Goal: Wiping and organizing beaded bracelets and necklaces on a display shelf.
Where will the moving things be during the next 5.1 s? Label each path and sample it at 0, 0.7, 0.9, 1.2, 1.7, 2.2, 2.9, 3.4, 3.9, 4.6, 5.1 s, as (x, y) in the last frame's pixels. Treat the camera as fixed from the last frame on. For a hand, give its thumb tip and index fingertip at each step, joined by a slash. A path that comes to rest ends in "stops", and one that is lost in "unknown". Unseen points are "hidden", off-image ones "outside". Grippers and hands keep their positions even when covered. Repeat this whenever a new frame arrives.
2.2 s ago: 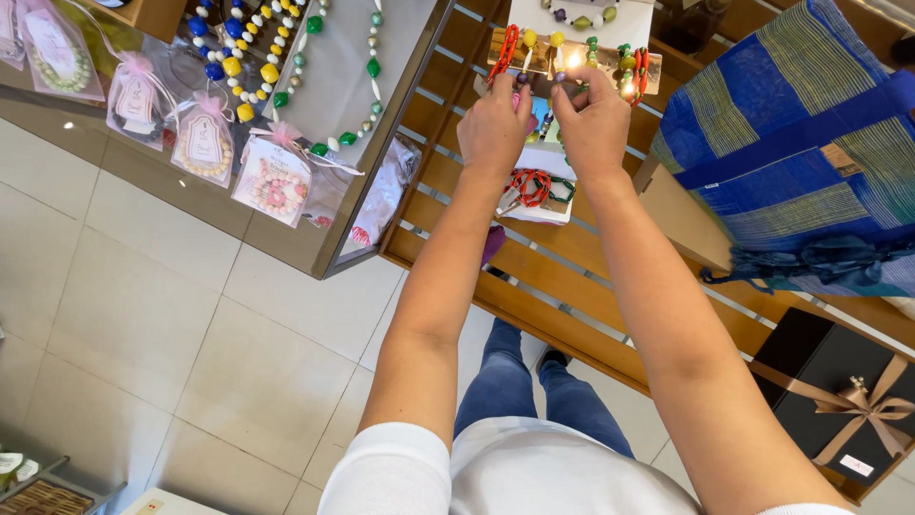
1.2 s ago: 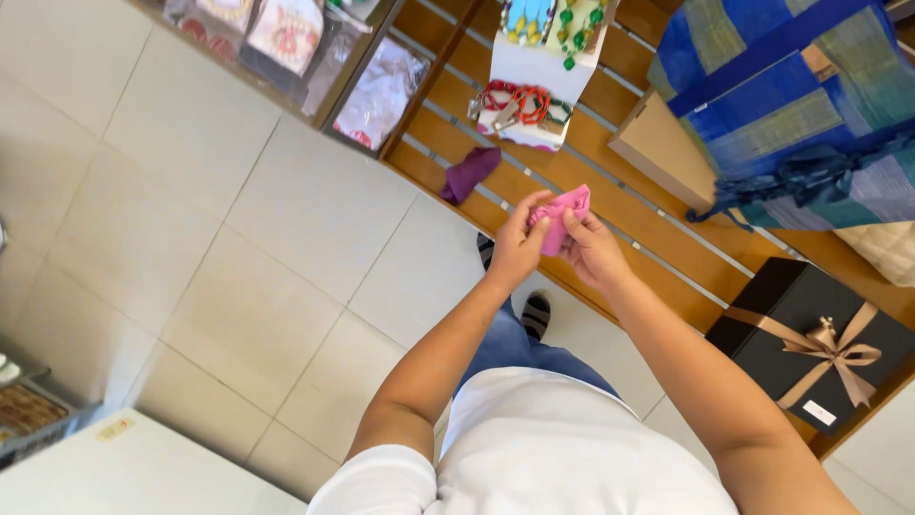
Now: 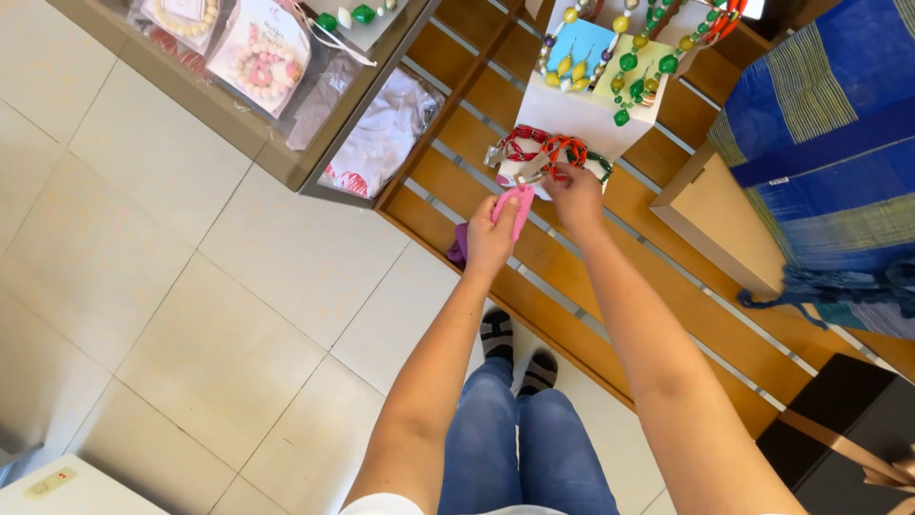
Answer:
pink cloth: (515, 209) (508, 232) (527, 273) (553, 344) (591, 456) (609, 440) (598, 419) (614, 391) (588, 386) (595, 428) (533, 441)
orange beaded bracelet: (566, 153) (578, 162) (590, 235) (610, 351) (644, 414) (648, 425) (639, 397) (639, 390) (614, 380) (575, 370) (554, 393)
left hand: (515, 199)/(514, 204) (508, 222)/(512, 223) (533, 275)/(527, 253) (545, 360)/(557, 321) (616, 464)/(599, 433) (631, 452)/(624, 428) (616, 405)/(623, 386) (600, 414)/(620, 383) (576, 407)/(586, 377) (564, 454)/(586, 448) (547, 430)/(538, 400)
right hand: (547, 176)/(555, 167) (586, 163)/(580, 171) (619, 230)/(603, 229) (631, 343)/(613, 332) (635, 418)/(625, 403) (645, 421)/(632, 411) (627, 412)/(615, 395) (651, 374)/(633, 373) (624, 366)/(606, 361) (590, 365)/(568, 357) (564, 382)/(544, 372)

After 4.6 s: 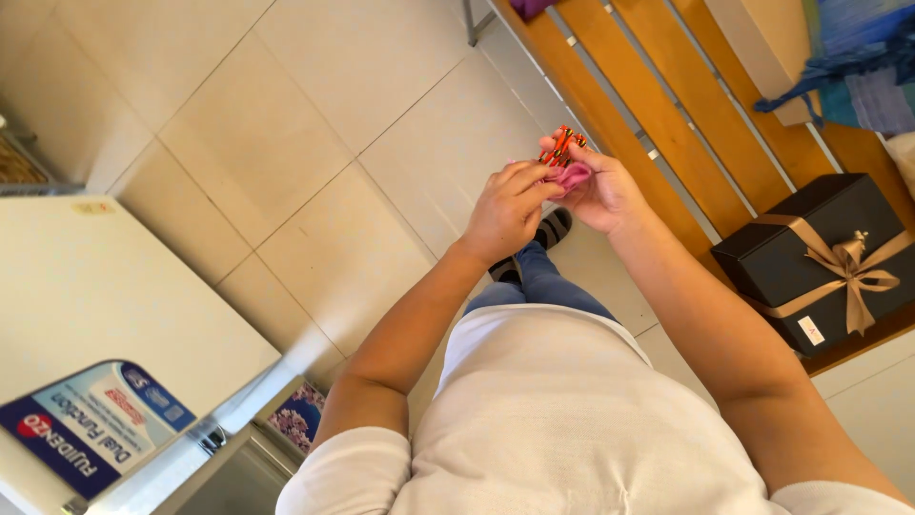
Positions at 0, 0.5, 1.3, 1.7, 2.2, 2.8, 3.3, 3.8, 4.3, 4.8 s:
pink cloth: (570, 176) (509, 203) (511, 191) (523, 170) (522, 166) (505, 178) (491, 206) (511, 233) (503, 204) (493, 173)
orange beaded bracelet: (562, 147) (538, 166) (534, 169) (542, 163) (552, 156) (538, 184) (539, 195) (535, 191) (536, 176) (551, 170)
left hand: (536, 202)/(558, 191) (524, 189)/(522, 169) (515, 156)/(516, 171) (524, 200)/(523, 165) (521, 197)/(525, 167) (504, 184)/(502, 160) (500, 187)/(503, 153) (531, 209)/(528, 202) (528, 201)/(526, 190) (502, 186)/(489, 146)
right hand: (577, 140)/(559, 135) (550, 152)/(533, 148) (538, 167)/(523, 174) (543, 156)/(526, 159) (547, 156)/(530, 160) (552, 152)/(547, 174) (526, 217)/(528, 207) (544, 207)/(537, 186) (560, 162)/(537, 171) (559, 161)/(547, 162)

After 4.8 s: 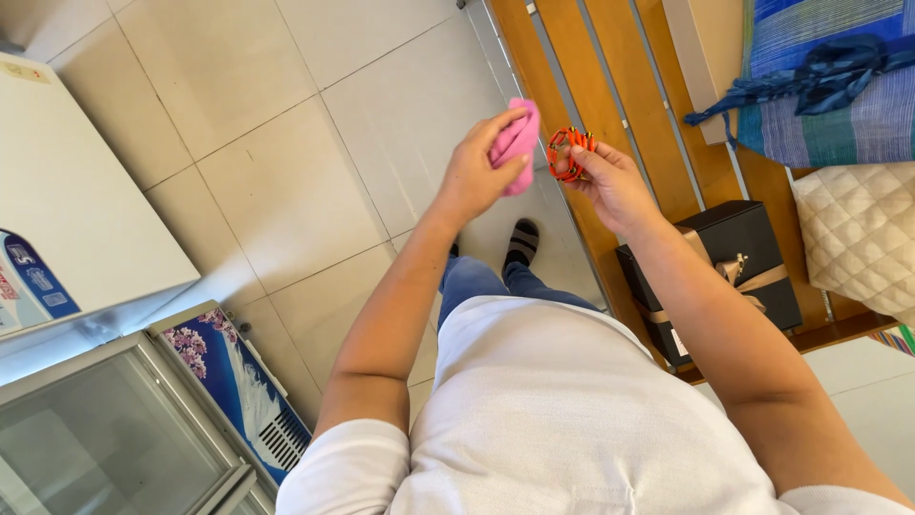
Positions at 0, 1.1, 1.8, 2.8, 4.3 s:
pink cloth: (518, 143) (533, 144) (544, 171) (603, 14) outside
orange beaded bracelet: (570, 154) (567, 173) (593, 133) outside outside
left hand: (523, 160)/(521, 112) (518, 160)/(537, 132) (552, 149)/(571, 125) outside outside
right hand: (582, 147)/(568, 146) (570, 184)/(566, 165) (597, 120)/(594, 102) outside outside

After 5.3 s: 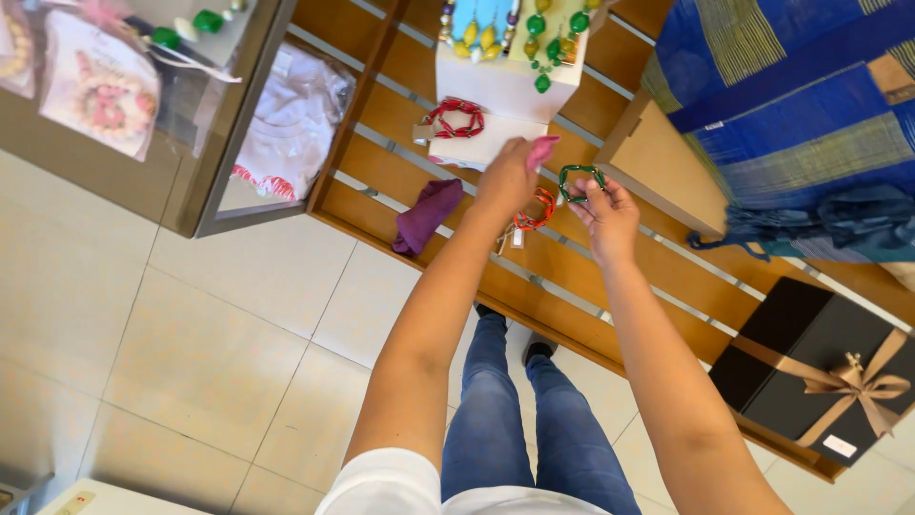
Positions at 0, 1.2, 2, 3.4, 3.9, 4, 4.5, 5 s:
pink cloth: (540, 152) (581, 347) (568, 370) (535, 371) (550, 354) (532, 345) (487, 343) (485, 297)
green beaded bracelet: (582, 183) (597, 327) (589, 357) (580, 359) (575, 353) (571, 350) (544, 295) (514, 282)
left hand: (532, 166)/(542, 142) (557, 367)/(576, 353) (543, 384)/(553, 366) (547, 384)/(542, 363) (544, 382)/(545, 354) (523, 371)/(522, 346) (474, 361)/(481, 342) (503, 300)/(482, 266)
right hand: (594, 184)/(593, 177) (612, 316)/(595, 308) (614, 346)/(595, 339) (611, 341)/(583, 345) (607, 333)/(570, 335) (611, 329)/(571, 332) (580, 280)/(564, 286) (547, 258)/(549, 246)

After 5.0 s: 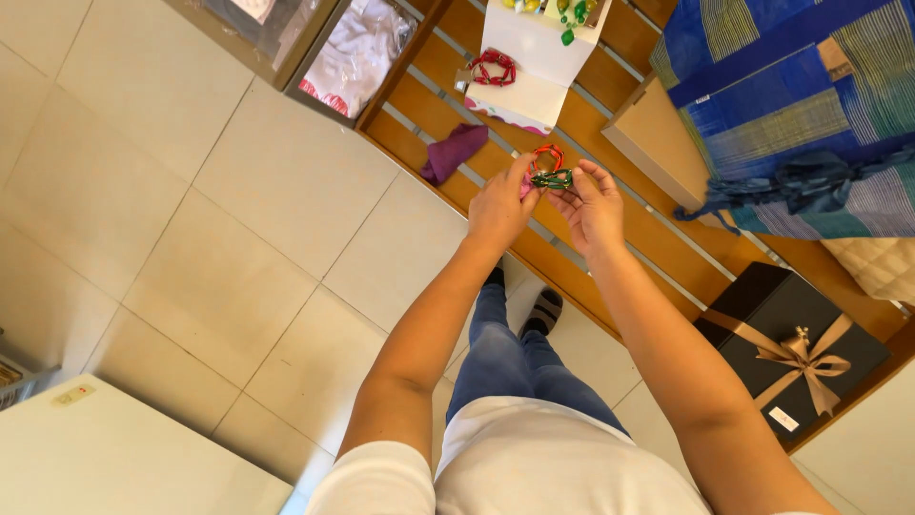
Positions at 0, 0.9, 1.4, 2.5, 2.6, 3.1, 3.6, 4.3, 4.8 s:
pink cloth: (526, 185) (528, 120) (524, 130) hidden hidden hidden (517, 66) (533, 126) (548, 181)
green beaded bracelet: (552, 179) (558, 69) (563, 58) (572, 46) (577, 51) (576, 54) (550, 56) stops
red beaded bracelet: (493, 67) (493, 67) (493, 67) (493, 67) (493, 67) (493, 67) (515, 36) (560, 127) (585, 186)
left hand: (540, 190)/(531, 157) (544, 94)/(538, 96) (540, 108)/(538, 108) (519, 77)/(517, 69) (517, 83)/(520, 66) (508, 87)/(510, 82) (519, 55)/(516, 49) (559, 155)/(560, 145) (559, 186)/(551, 152)
right hand: (581, 170)/(583, 165) (563, 102)/(563, 105) (560, 99)/(560, 104) (555, 89)/(555, 85) (552, 89)/(551, 87) (556, 96)/(559, 88) (550, 111)/(546, 99) (594, 109)/(550, 119) (592, 172)/(578, 163)

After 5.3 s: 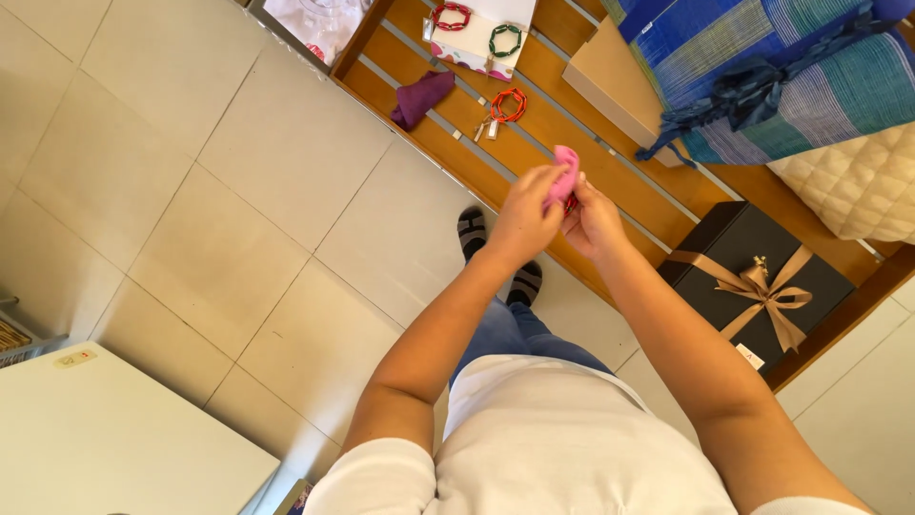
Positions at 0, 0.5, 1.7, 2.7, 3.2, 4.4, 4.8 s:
pink cloth: (562, 176) (559, 173) (529, 170) (542, 138) (472, 121) (492, 80) (493, 71)
red beaded bracelet: (569, 205) (558, 207) (548, 184) (528, 124) (532, 29) outside outside
left hand: (554, 202)/(563, 167) (542, 197)/(558, 173) (544, 204)/(536, 187) (539, 160)/(540, 137) (467, 79)/(476, 93) (506, 48)/(504, 51) (503, 37)/(501, 40)
right hand: (585, 172)/(558, 171) (576, 170)/(555, 171) (566, 175)/(558, 177) (540, 153)/(538, 134) (548, 70)/(540, 57) (533, 32)/(529, 25) (525, 31)/(525, 22)

